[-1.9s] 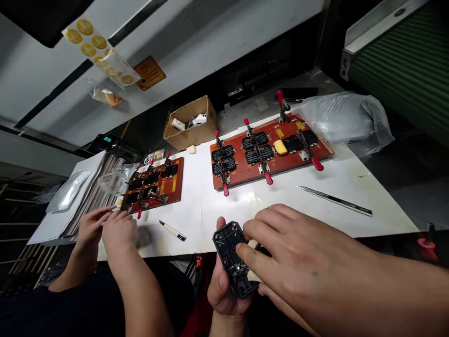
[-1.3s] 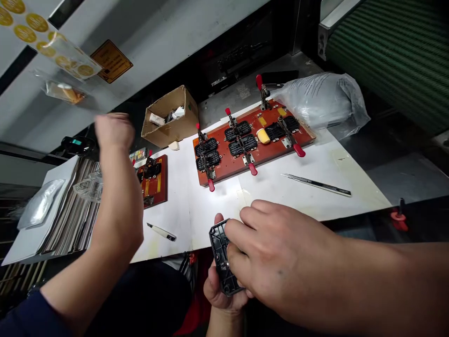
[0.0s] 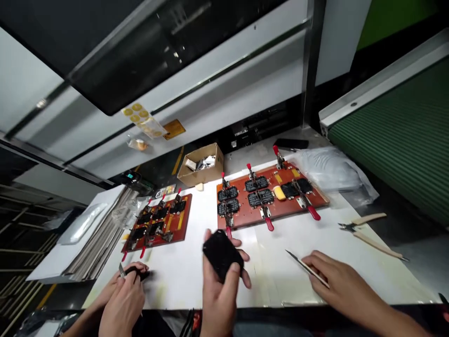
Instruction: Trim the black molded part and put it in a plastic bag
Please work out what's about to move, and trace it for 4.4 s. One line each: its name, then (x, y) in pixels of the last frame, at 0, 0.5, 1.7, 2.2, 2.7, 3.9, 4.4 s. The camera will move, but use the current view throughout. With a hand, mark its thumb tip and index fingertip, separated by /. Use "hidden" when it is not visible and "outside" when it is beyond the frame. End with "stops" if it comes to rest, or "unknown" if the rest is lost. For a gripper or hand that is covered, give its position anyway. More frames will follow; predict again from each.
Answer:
black molded plastic part: (222, 256) (154, 163) (283, 295) (288, 296) (301, 309) (289, 294) (303, 315)
cream-handled craft knife: (309, 270) (322, 274) (294, 313) (300, 313) (312, 282) (307, 312) (310, 255)
left hand: (240, 263)/(208, 234) (165, 153)/(166, 156) (299, 316)/(284, 276) (306, 319)/(288, 275) (315, 333)/(300, 284) (294, 315)/(288, 275) (309, 335)/(306, 289)
right hand: (314, 273)/(303, 268) (316, 273)/(308, 267) (313, 323)/(291, 302) (316, 317)/(295, 301) (300, 296)/(312, 292) (323, 321)/(301, 303) (319, 260)/(307, 249)

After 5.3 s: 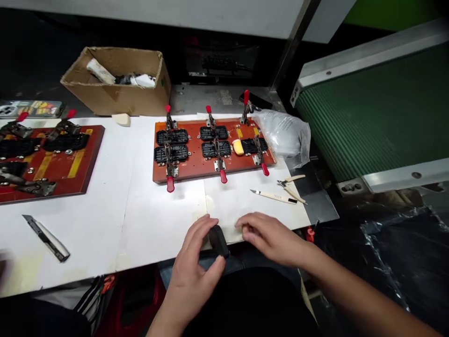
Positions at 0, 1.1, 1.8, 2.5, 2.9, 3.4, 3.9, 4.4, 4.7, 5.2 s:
black molded plastic part: (218, 242) (228, 216) (227, 215) (228, 215) (226, 215) (231, 216) stops
yellow sponge pad: (238, 147) (241, 209) (240, 208) (244, 224) (239, 221) (244, 224) (234, 199) (237, 196) (237, 198) (248, 217)
left hand: (219, 252)/(215, 223) (232, 229)/(224, 201) (232, 228)/(224, 201) stops
right hand: (244, 238)/(237, 234) (241, 214)/(234, 202) (240, 212)/(233, 201) (242, 223)/(230, 220) (243, 224)/(233, 221) (238, 218)/(231, 214) (233, 209)/(235, 204) (231, 205)/(236, 200) (233, 207)/(236, 203) (240, 216)/(239, 211)

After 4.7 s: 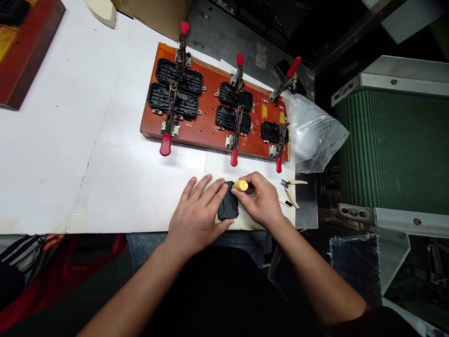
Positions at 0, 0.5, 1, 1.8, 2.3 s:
yellow sponge pad: (241, 185) (247, 210) (232, 202) (234, 179) (264, 128)
right hand: (236, 195)/(241, 191) (241, 206)/(242, 201) (244, 209)/(236, 207) (239, 198)/(243, 194) (269, 139)/(277, 130)

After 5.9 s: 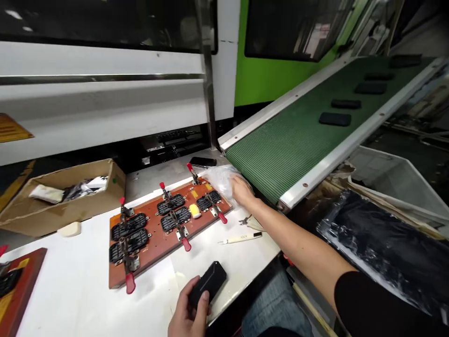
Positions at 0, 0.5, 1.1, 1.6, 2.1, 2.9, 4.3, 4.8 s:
black molded plastic part: (208, 285) (204, 274) (198, 260) (190, 282) (199, 289) (136, 314) outside (185, 321)
small clear plastic bag: hidden hidden (223, 259) (214, 300) (223, 292) (208, 276) (201, 275) (194, 304)

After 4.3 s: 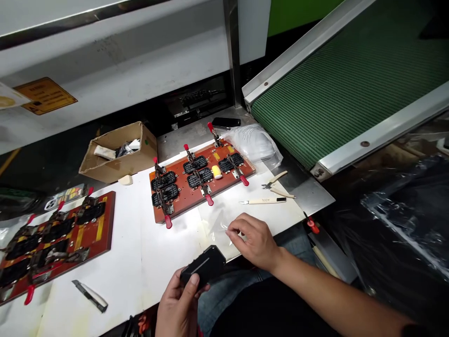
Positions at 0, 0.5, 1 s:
black molded plastic part: (203, 268) (207, 254) (228, 243)
small clear plastic bag: (220, 226) (214, 245) (228, 231)
left hand: (200, 271)/(194, 264) (198, 258)/(203, 255) (227, 266)/(221, 246)
right hand: (231, 232)/(229, 235) (220, 270)/(211, 262) (232, 254)/(214, 247)

